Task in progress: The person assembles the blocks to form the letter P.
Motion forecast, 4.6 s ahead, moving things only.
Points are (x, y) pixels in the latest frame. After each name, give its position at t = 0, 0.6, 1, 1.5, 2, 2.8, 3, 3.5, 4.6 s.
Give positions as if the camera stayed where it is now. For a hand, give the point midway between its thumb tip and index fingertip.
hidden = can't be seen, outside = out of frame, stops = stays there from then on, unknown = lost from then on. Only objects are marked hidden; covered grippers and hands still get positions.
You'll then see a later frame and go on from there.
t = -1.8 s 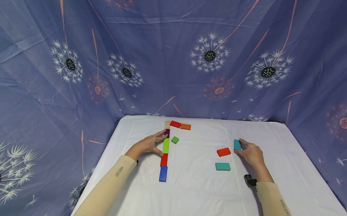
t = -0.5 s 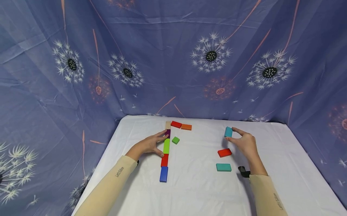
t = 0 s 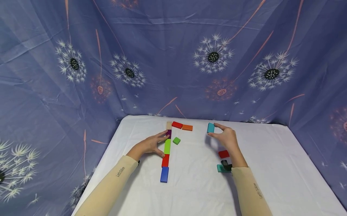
blue-teal rectangular block: (211, 128) (200, 130) (197, 131) stops
right hand: (213, 129) (202, 131) (198, 132) (196, 134) (197, 133) (197, 132) (195, 131) (182, 139) (176, 142)

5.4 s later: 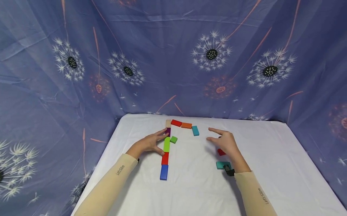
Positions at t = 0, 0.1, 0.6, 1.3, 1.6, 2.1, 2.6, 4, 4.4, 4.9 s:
red rectangular block: (221, 152) (221, 152) (224, 151) (224, 151) (221, 147) (201, 142) (185, 141) stops
right hand: (208, 134) (214, 136) (230, 150) (229, 152) (226, 149) (206, 142) (189, 141) (190, 138) (206, 140) (229, 162)

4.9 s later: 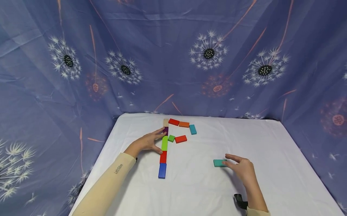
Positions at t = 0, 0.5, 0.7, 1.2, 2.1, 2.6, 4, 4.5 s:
green-teal rectangular block: (220, 163) (219, 164) (220, 163) (215, 163) (213, 158) (204, 143) (192, 139) (191, 139)
right hand: (226, 160) (226, 162) (229, 164) (220, 164) (214, 159) (205, 144) (193, 139) (193, 139)

